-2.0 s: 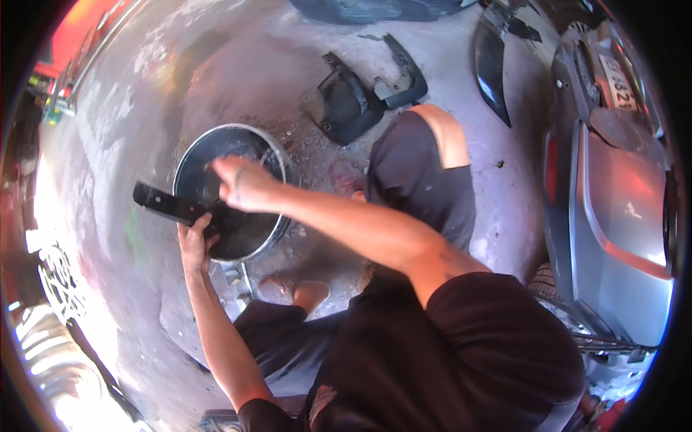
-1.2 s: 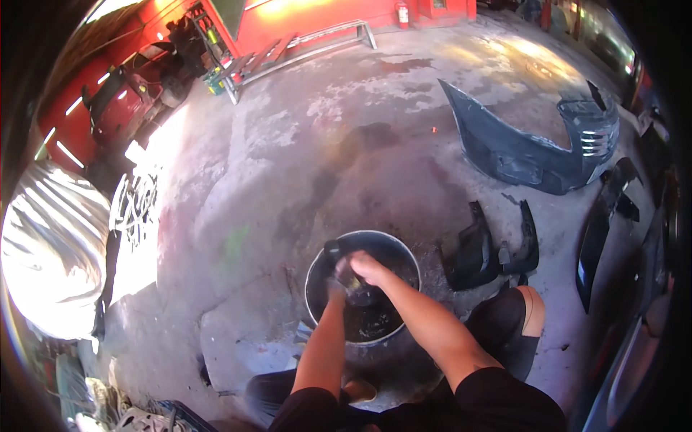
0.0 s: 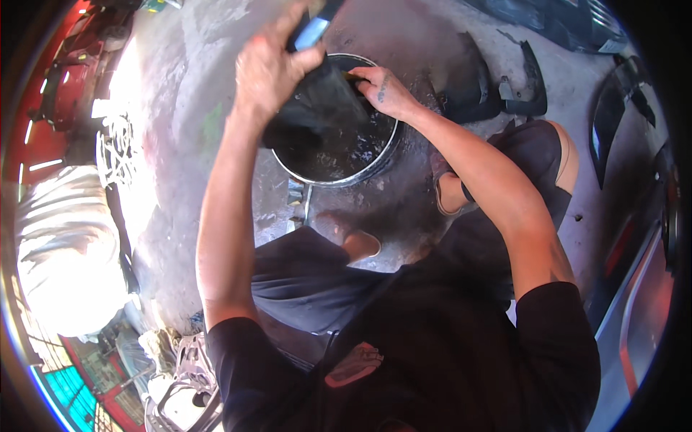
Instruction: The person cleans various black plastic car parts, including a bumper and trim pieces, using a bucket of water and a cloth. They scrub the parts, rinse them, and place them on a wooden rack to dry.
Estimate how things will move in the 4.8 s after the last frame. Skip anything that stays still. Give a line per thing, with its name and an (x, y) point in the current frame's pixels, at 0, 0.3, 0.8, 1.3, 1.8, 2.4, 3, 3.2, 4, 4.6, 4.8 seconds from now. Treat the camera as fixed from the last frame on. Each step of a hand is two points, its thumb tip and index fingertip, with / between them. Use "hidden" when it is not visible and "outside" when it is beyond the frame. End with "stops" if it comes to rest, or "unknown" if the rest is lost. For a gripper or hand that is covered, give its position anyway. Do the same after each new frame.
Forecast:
large black mud flap: (310, 105) (288, 97) (215, 127) (179, 147) (180, 154) (200, 147) (217, 158) (219, 157) (217, 161) (238, 162) (238, 158)
large black mud flap: (467, 89) (467, 89) (467, 89) (464, 90) (460, 79) (289, 81) (352, 89) (351, 87) (361, 116) (289, 142) (298, 136)
yellow scrubbing pad: (351, 77) (329, 47) (351, 85) (370, 123) (370, 123) (370, 123) hidden hidden hidden hidden hidden
left hand: (322, 45)/(304, 6) (300, 33)/outside (180, 40)/(164, 23) (96, 158)/(108, 160) (140, 195)/(132, 191) (154, 187)/(158, 192) (175, 176)/(175, 182) (180, 163)/(179, 171) (192, 156)/(184, 163) (221, 143)/(211, 152) (225, 138)/(213, 146)
right hand: (361, 83)/(349, 73) (347, 66)/(338, 56) (352, 80)/(342, 72) (485, 84)/(489, 78) (477, 61)/(485, 49) (331, 40)/(319, 1) (377, 100)/(379, 91) (373, 99)/(367, 82) (382, 82)/(383, 84) (317, 144)/(288, 121) (306, 141)/(301, 119)

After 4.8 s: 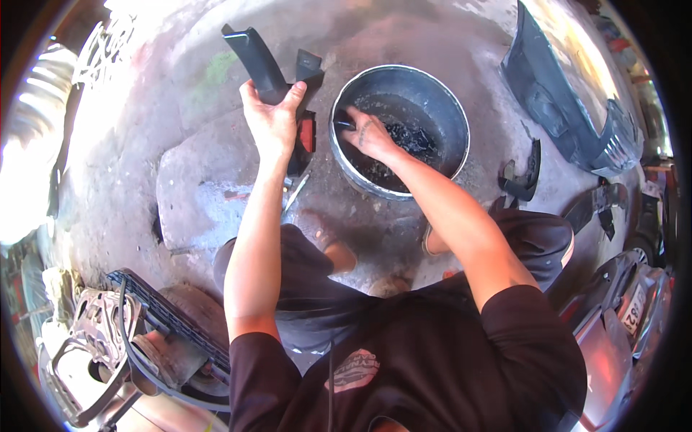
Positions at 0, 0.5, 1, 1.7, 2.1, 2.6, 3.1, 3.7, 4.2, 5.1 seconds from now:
large black mud flap: (296, 111) (310, 114) (326, 91) (310, 138) (300, 116) (231, 152) (223, 174) (220, 149) (208, 172) (233, 154)
large black mud flap: (351, 125) (413, 119) (407, 104) (425, 87) (415, 75) (290, 55) (244, 47) (226, 51) (214, 91) (243, 75)
small L-shaped black mud flap: (523, 178) (523, 178) (523, 178) (523, 178) (523, 178) (512, 186) (530, 162) (380, 115) (390, 116) (362, 109)
left hand: (300, 81)/(271, 81) (314, 92)/(282, 82) (355, 77)/(339, 15) (340, 76)/(343, 47) (308, 33)/(304, 17) (206, 55)/(196, 50) (154, 95)/(152, 84) (161, 100)/(158, 99) (156, 129)/(151, 128) (191, 102)/(183, 98)
right hand: (347, 133)/(350, 110) (455, 105)/(453, 92) (518, 97)/(499, 80) (508, 73)/(484, 58) (525, 145)/(527, 134) (519, 185)/(525, 192) (530, 146)/(526, 138) (394, 123)/(389, 107) (406, 152)/(406, 147) (357, 118)/(371, 97)

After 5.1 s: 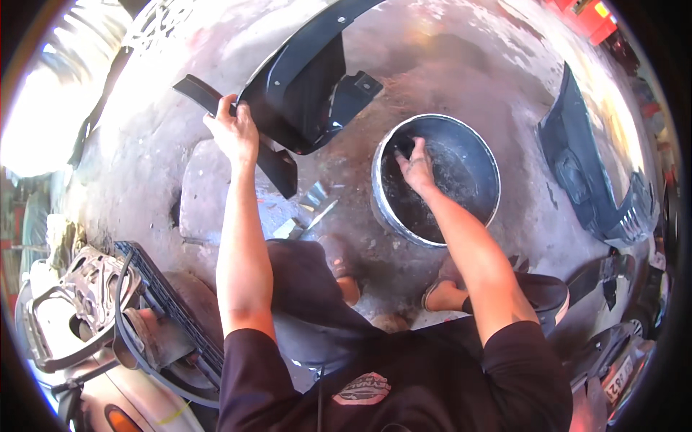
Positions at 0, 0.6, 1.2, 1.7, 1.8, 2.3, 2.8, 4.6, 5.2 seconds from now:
large black mud flap: (274, 165) (271, 161) (263, 157) (226, 169) (181, 177) (63, 259) (257, 29) outside outside
large black mud flap: (303, 92) (306, 93) (293, 95) (265, 96) (225, 96) (96, 102) outside outside outside
small L-shaped black mud flap: (404, 148) (467, 140) (476, 127) (524, 83) (542, 35) hidden outside outside outside
left hand: (242, 103)/(235, 97) (242, 99)/(237, 90) (236, 101)/(228, 95) (205, 106)/(196, 101) (162, 103)/(154, 98) (29, 161)/(29, 160) outside outside outside
right hand: (398, 155)/(415, 137) (557, 172)/(536, 154) (561, 143)/(545, 126) (608, 91)/(594, 82) (625, 71)/(619, 67) unknown

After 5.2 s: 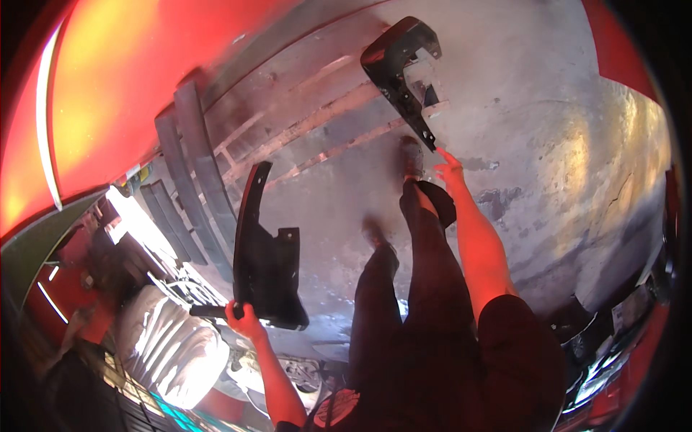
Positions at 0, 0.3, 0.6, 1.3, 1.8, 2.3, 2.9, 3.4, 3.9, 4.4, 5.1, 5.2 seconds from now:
large black mud flap: (283, 315) (279, 300) (273, 290) (260, 265) (273, 219) (274, 228) (263, 212) (264, 153) (255, 157) (228, 172) (232, 177) (234, 179)
large black mud flap: (265, 254) (277, 247) (281, 252) (320, 101) (325, 102) stops
left hand: (247, 304)/(237, 300) (260, 288)/(246, 281) (263, 288)/(250, 280) (252, 280)/(228, 281) (251, 259)/(239, 267) (270, 269)/(246, 268) (297, 268)/(286, 266) (300, 189)/(292, 191) (286, 200)/(277, 199) (251, 225)/(249, 216) (256, 226)/(257, 218) (256, 228)/(258, 220)
right hand: (438, 166)/(437, 150) (349, 187)/(327, 158) (325, 206)/(306, 189) (358, 155)/(356, 143) (323, 191)/(331, 169) (298, 204)/(299, 185) (256, 172)/(259, 154) (412, 192)/(414, 176) (381, 159)/(381, 132) (400, 168)/(399, 142) (393, 174)/(390, 149) (394, 174)/(390, 150)

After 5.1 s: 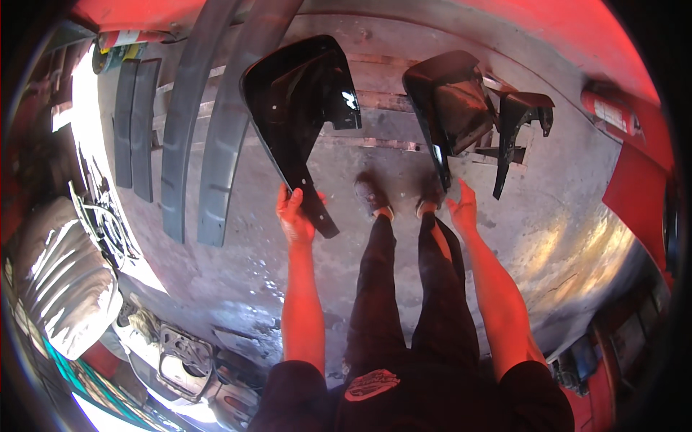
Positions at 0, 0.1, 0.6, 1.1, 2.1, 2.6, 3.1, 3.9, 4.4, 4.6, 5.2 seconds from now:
large black mud flap: (297, 106) (297, 110) (302, 116) (293, 112) (349, 97) (349, 97) hidden hidden hidden hidden hidden
left hand: (298, 189)/(299, 178) (295, 191)/(298, 180) (294, 200)/(301, 190) (315, 199)/(294, 186) (366, 243)/(365, 236) (419, 356)/(421, 349) (395, 367)/(392, 362) (360, 384)/(359, 383) (312, 407)/(311, 405) (304, 403)/(303, 402) (296, 390)/(296, 388)
right hand: (449, 201)/(460, 178) (450, 202)/(461, 180) (449, 205)/(458, 184) (446, 209)/(453, 188) (405, 272)/(404, 266) (357, 344)/(345, 336) (307, 309)/(308, 305) (257, 382)/(257, 380) (282, 387)/(283, 386) (287, 369)/(288, 368) (290, 355)/(290, 354)

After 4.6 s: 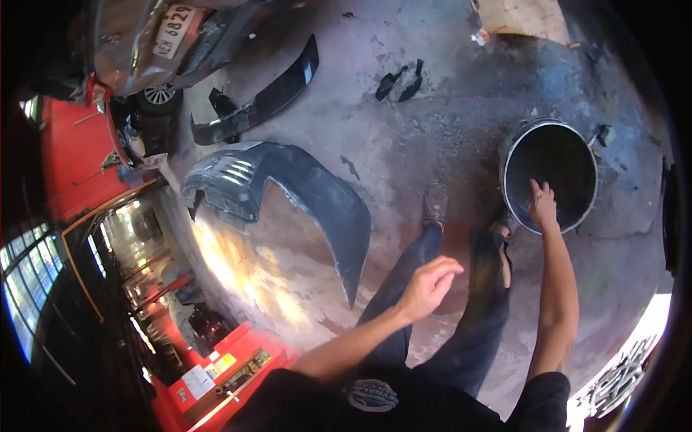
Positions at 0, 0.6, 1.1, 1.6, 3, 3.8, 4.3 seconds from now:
purple-gray cloth: hidden (538, 187) (551, 184) (535, 174) (537, 191) (526, 193) (548, 236)
left hand: (449, 275)/(456, 271) (505, 212)/(509, 199) (533, 190)/(543, 177) (531, 183)/(534, 165) (520, 197)/(544, 181) (516, 203)/(516, 206) (585, 154)/(585, 192)
right hand: (532, 205)/(533, 184) (524, 189)/(525, 187) (565, 201)/(565, 191) (549, 171)/(531, 166) (533, 205)/(533, 197) (526, 198)/(531, 189) (544, 263)/(533, 244)

